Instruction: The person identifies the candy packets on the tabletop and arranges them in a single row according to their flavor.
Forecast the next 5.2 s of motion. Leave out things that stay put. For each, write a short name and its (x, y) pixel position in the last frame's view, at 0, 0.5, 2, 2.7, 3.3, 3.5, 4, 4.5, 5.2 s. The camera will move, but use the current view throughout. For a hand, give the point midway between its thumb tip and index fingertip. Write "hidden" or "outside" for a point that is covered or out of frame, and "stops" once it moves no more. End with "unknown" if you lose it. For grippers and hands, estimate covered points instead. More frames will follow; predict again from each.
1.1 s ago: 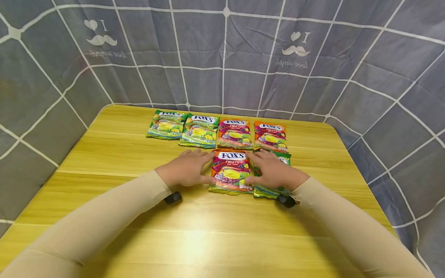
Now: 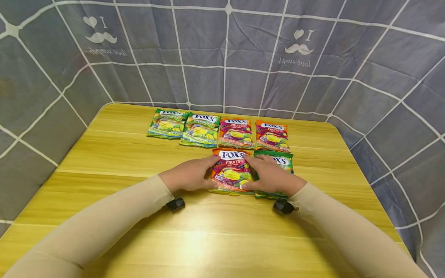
red-orange Fox's Fruits candy packet: (232, 171) (218, 165) (114, 155) (109, 152) stops
left hand: (217, 171) (206, 164) (102, 153) (96, 151) (96, 151) (96, 151) (96, 151) (102, 143) (211, 125)
right hand: (240, 171) (226, 166) (121, 155) (117, 152) (117, 153) (117, 152) (118, 153) (130, 153) (234, 127)

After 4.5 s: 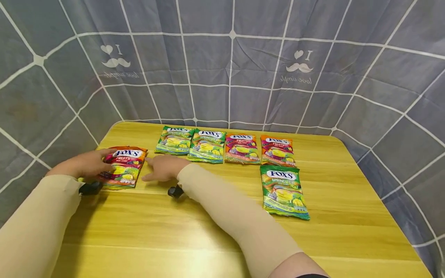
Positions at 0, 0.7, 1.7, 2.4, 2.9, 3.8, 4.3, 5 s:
red-orange Fox's Fruits candy packet: (242, 148) (242, 148) (243, 148) (243, 148) (245, 145) (200, 158) (172, 173) (164, 174)
left hand: (114, 158) (218, 140) (235, 150) (235, 150) (236, 144) (191, 151) (165, 167) (156, 172)
right hand: (139, 168) (239, 141) (245, 150) (246, 150) (247, 144) (205, 156) (180, 171) (172, 174)

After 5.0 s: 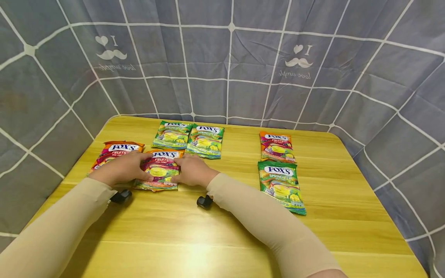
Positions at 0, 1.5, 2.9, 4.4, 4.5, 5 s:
left hand: (152, 168) (151, 168) (151, 168) (249, 142) (256, 144) (268, 150)
right hand: (169, 170) (167, 170) (167, 170) (272, 140) (276, 142) (281, 148)

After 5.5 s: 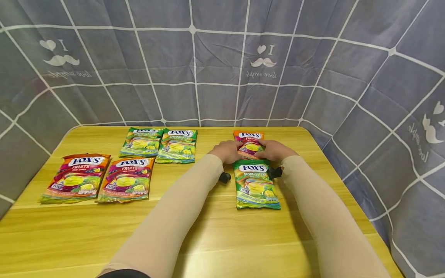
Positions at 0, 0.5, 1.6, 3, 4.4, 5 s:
red-orange Fox's Fruits candy packet: (250, 145) (250, 144) (240, 132) (181, 173) (172, 178) (173, 178)
left hand: (242, 150) (242, 150) (231, 131) (172, 170) (165, 178) (165, 179)
right hand: (253, 147) (253, 146) (246, 132) (189, 170) (180, 175) (180, 176)

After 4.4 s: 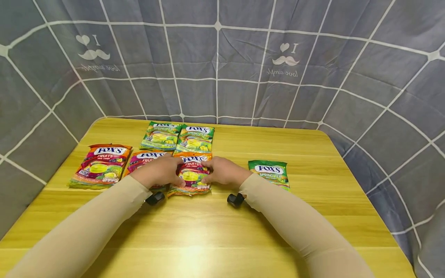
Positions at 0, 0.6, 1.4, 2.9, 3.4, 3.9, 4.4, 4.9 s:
left hand: (183, 174) (183, 174) (183, 174) (201, 167) (244, 173) (260, 176) (259, 181) (259, 182)
right hand: (198, 172) (197, 172) (197, 172) (225, 170) (259, 172) (277, 179) (278, 183) (277, 183)

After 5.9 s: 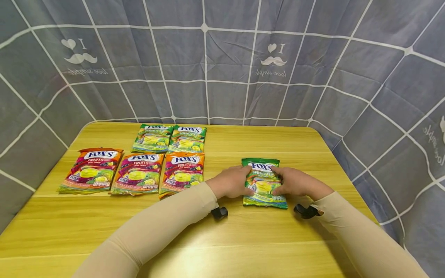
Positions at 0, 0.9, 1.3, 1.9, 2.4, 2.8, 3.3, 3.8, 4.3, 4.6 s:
green Fox's Spring Tea candy packet: (264, 183) (238, 172) (230, 172) stops
left hand: (251, 179) (228, 168) (220, 170) (217, 170) (215, 173) stops
right hand: (268, 180) (244, 168) (235, 168) stops

